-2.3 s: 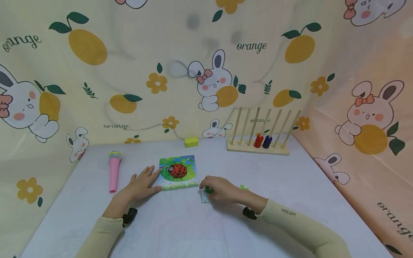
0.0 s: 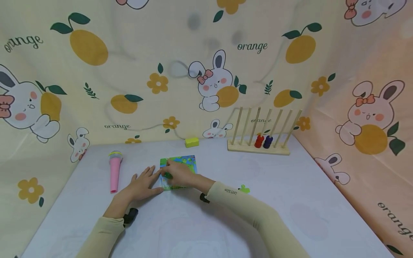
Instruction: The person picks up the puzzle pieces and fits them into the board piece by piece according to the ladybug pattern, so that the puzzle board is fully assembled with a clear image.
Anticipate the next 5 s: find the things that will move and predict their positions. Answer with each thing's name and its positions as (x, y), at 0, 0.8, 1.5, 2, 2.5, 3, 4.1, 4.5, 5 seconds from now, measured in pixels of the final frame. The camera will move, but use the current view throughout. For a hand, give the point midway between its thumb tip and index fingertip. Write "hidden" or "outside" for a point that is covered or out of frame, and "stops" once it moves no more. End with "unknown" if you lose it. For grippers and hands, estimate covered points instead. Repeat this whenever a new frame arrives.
right hand: (169, 180) (170, 178) (170, 180) (170, 181) (170, 181) (170, 181) (174, 190) unknown

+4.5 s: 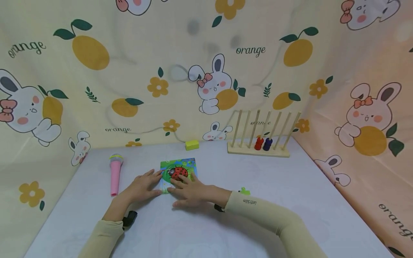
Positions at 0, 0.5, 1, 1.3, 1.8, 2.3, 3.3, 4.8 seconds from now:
puzzle piece with ladybug legs: hidden hidden hidden (224, 197) (224, 198) (225, 198) (224, 197) (194, 181)

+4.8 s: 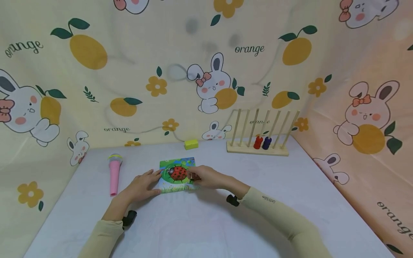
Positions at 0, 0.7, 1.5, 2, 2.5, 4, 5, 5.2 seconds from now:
puzzle piece with ladybug legs: (193, 180) (175, 177) (177, 180) (177, 182) (177, 183) (178, 183) (179, 184) hidden
right hand: (196, 181) (178, 176) (178, 180) (178, 182) (178, 182) (178, 184) (182, 193) (183, 195)

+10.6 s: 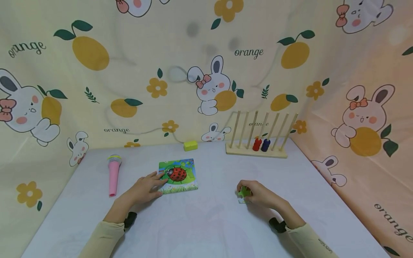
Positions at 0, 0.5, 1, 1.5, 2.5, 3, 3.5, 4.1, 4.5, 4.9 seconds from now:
light green puzzle piece: (244, 194) (234, 190) (202, 175) (191, 178) (190, 180) stops
right hand: (245, 196) (236, 191) (202, 176) (191, 178) (190, 180) stops

